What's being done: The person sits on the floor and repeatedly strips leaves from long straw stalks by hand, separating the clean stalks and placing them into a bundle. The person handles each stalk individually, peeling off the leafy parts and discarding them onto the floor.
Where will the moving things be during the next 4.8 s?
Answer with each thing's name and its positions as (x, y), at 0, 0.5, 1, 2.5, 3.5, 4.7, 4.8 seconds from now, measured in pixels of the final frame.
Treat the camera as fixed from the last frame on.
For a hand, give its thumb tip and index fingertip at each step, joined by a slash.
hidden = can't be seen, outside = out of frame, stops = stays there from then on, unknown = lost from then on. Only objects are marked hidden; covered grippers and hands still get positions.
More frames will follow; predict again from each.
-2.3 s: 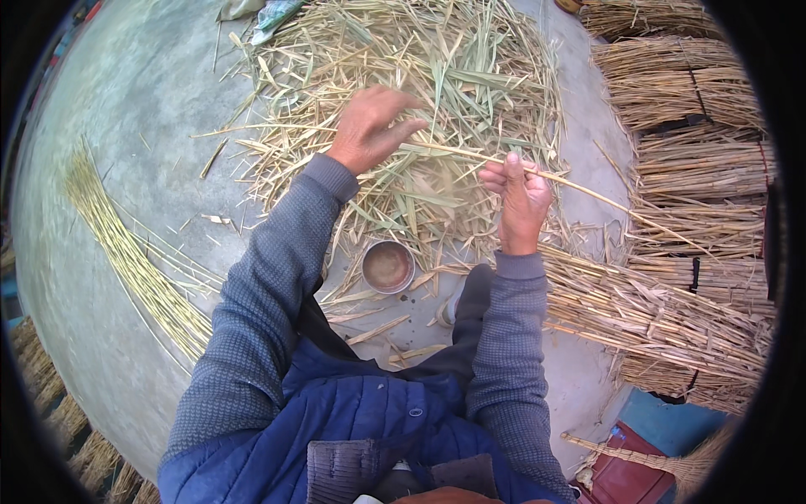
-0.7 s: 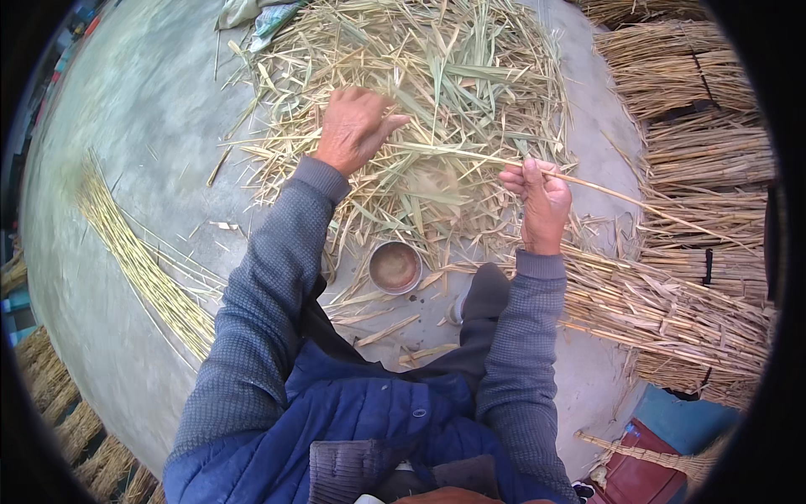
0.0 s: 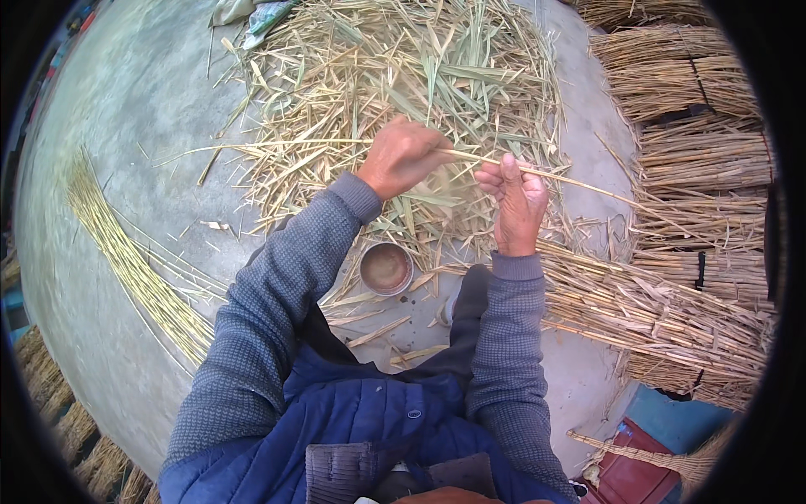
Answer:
long straw stalk: (463, 155) (470, 153) (461, 151) (468, 158) (448, 153) (442, 144) (435, 141)
left hand: (448, 165)/(445, 151) (391, 111)/(378, 90) (421, 135)/(417, 133) (406, 112)/(399, 111) (441, 161)/(436, 152) (397, 141)/(388, 135) (382, 140)/(373, 133)
right hand: (512, 158)/(499, 160) (528, 156)/(512, 163) (532, 156)/(518, 165) (524, 157)/(511, 164) (488, 155)/(485, 154) (521, 158)/(513, 159) (528, 158)/(519, 158)

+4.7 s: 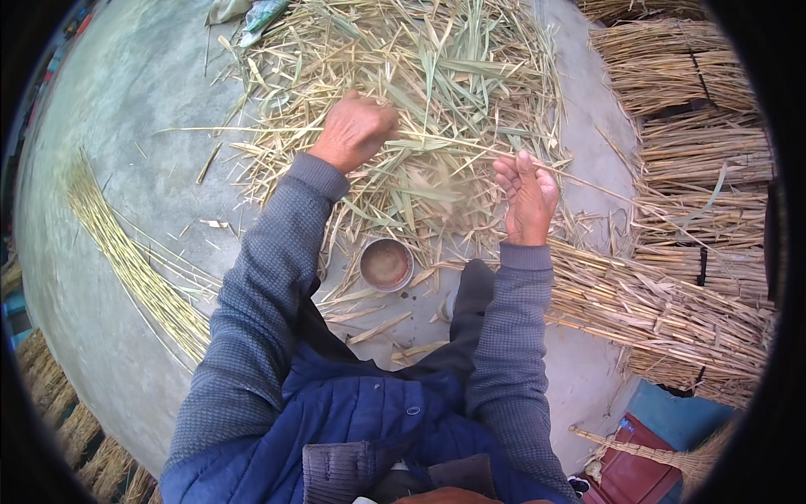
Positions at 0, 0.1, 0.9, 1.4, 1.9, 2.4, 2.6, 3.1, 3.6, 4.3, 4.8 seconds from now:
long straw stalk: (441, 139) (434, 136) (435, 145) (428, 144) (428, 148) (416, 146) (418, 143) (415, 140) (401, 145) (404, 143) (391, 147)
left hand: (395, 136)/(386, 130) (380, 136)/(371, 129) (376, 97)/(367, 91) (418, 143)/(414, 141) (444, 154)/(437, 138) (448, 161)/(445, 148) (436, 130)/(433, 125) (424, 144)/(416, 138) (450, 161)/(446, 151) (413, 144)/(406, 137) (422, 156)/(415, 148)
right hand: (522, 152)/(513, 153) (528, 153)/(520, 153) (516, 157)/(511, 155) (514, 155)/(508, 153) (499, 154)/(493, 152) (491, 149)/(482, 154) (496, 152)/(488, 158) (496, 152)/(491, 152) (484, 156)/(479, 151) (497, 154)/(494, 150) (471, 158)/(477, 154)

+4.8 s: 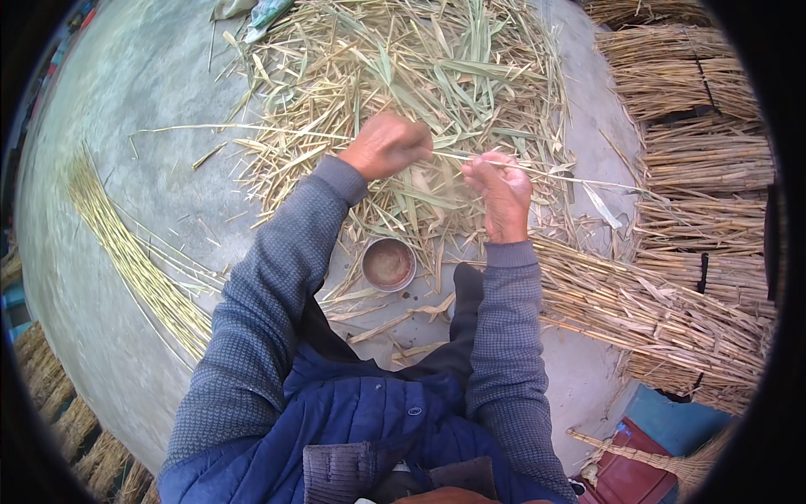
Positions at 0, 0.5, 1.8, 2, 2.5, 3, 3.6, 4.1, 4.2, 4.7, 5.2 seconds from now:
long straw stalk: (397, 146) (355, 139) hidden hidden hidden hidden hidden hidden hidden hidden hidden
long straw stalk with green leaves: hidden hidden hidden hidden hidden hidden (641, 305) (654, 295) (653, 287) (592, 225) (554, 175)
left hand: (428, 157)/(421, 148) (421, 160)/(413, 154) (195, 347)/(194, 344) (215, 325)/(210, 320) (385, 182)/(381, 170) (399, 224)/(397, 209) (407, 230)/(407, 212) (410, 231)/(408, 215) (409, 230)/(408, 213) (438, 189)/(439, 167) (394, 138)/(395, 131)
right hand: (477, 159)/(483, 155) (462, 177)/(468, 173) (492, 179)/(497, 164) (531, 202)/(533, 185) (574, 269)/(578, 266) (582, 279)/(582, 279) (596, 281)/(604, 285) (624, 269)/(621, 269) (626, 263)/(620, 264) (574, 207)/(561, 212) (540, 152)/(524, 170)

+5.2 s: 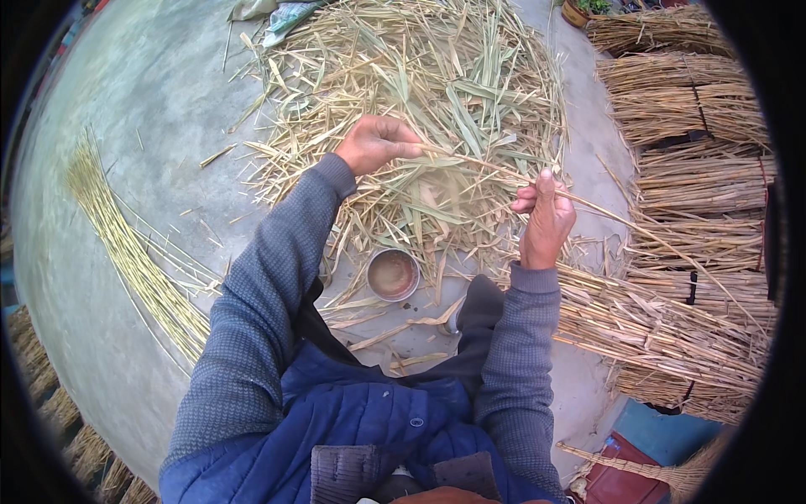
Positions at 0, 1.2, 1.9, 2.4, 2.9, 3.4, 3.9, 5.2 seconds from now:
long straw stalk with green leaves: (560, 194) (561, 204) (566, 214) (563, 210) (560, 201) (554, 209) (525, 190) (505, 177)
left hand: (417, 152)/(417, 146) (414, 156)/(409, 149) (420, 132)/(417, 133) (455, 182)/(451, 172) (406, 171)/(402, 161) (403, 143)/(394, 143) (420, 168)/(415, 161) (374, 151)/(369, 146)
right hand: (550, 173)/(533, 189) (522, 178)/(506, 183) (537, 197)/(527, 194) (491, 181)/(482, 181) (549, 189)/(541, 184) (539, 199)/(532, 192) (501, 178)/(493, 173) (523, 176)/(514, 175)

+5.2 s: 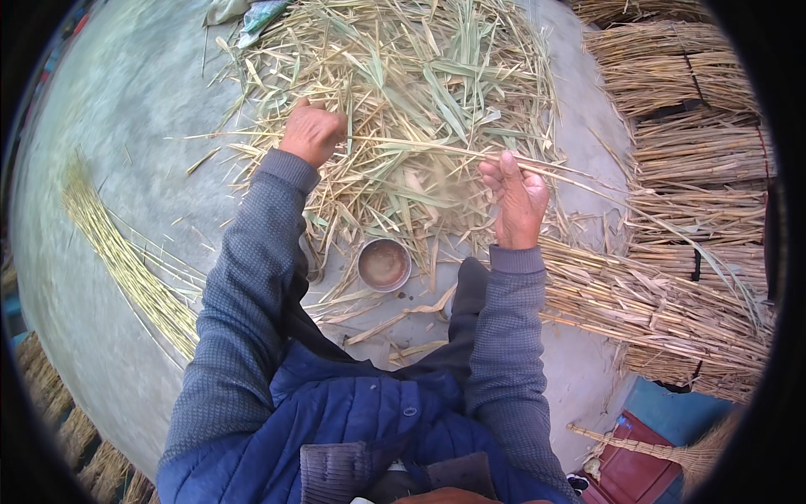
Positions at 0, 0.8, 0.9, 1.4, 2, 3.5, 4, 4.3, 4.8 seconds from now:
long straw stalk with green leaves: (485, 156) (465, 161) (461, 161) (452, 156) (447, 153) (446, 160) (439, 149) stops
left hand: (346, 141)/(341, 137) (403, 156)/(402, 154) (389, 142)/(387, 143) (418, 159)/(413, 146) (430, 152)/(427, 146) (372, 95)/(370, 95) (407, 146)/(399, 142) (414, 157)/(408, 148) (425, 154)/(420, 147)
right hand: (502, 153)/(494, 153) (487, 161)/(479, 157) (489, 163)/(483, 155) (468, 153)/(462, 146) (478, 156)/(473, 153) (496, 161)/(487, 156) (479, 156)/(476, 148) (484, 157)/(481, 151) (475, 155)/(470, 153)

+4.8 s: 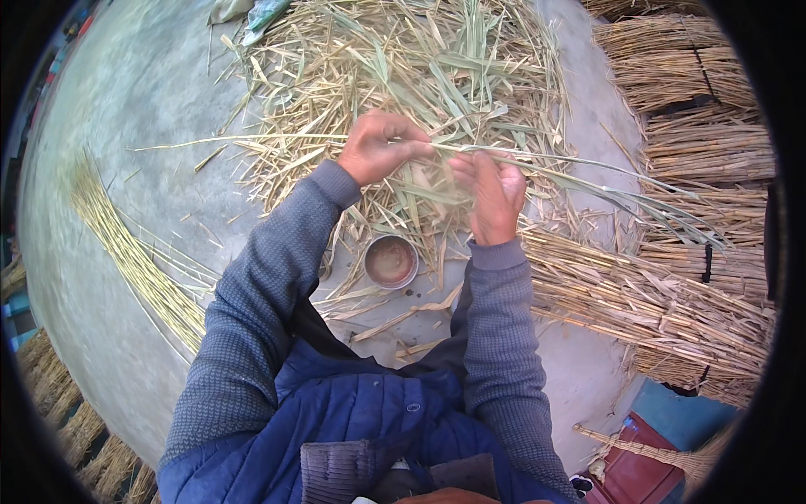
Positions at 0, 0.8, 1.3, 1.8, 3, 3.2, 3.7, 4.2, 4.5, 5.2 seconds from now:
long straw stalk with green leaves: (438, 147) (436, 150) (411, 146) (398, 147) (414, 149) (414, 144) (407, 147) (408, 149) (394, 146) (245, 140)
left hand: (428, 150)/(423, 143) (422, 151)/(415, 145) (449, 163)/(443, 154) (376, 88)/(366, 86) (377, 88)/(366, 81) (424, 146)/(421, 134) (426, 163)/(417, 153) (382, 84)/(375, 85) (400, 151)/(397, 145) (395, 151)/(387, 146)
right hand: (480, 151)/(475, 149) (467, 151)/(465, 148) (492, 158)/(485, 154) (485, 162)/(482, 158) (481, 159)/(480, 156) (473, 152)/(470, 149) (484, 153)/(473, 150) (484, 158)/(475, 154) (489, 152)/(483, 149) (478, 178)/(480, 168)

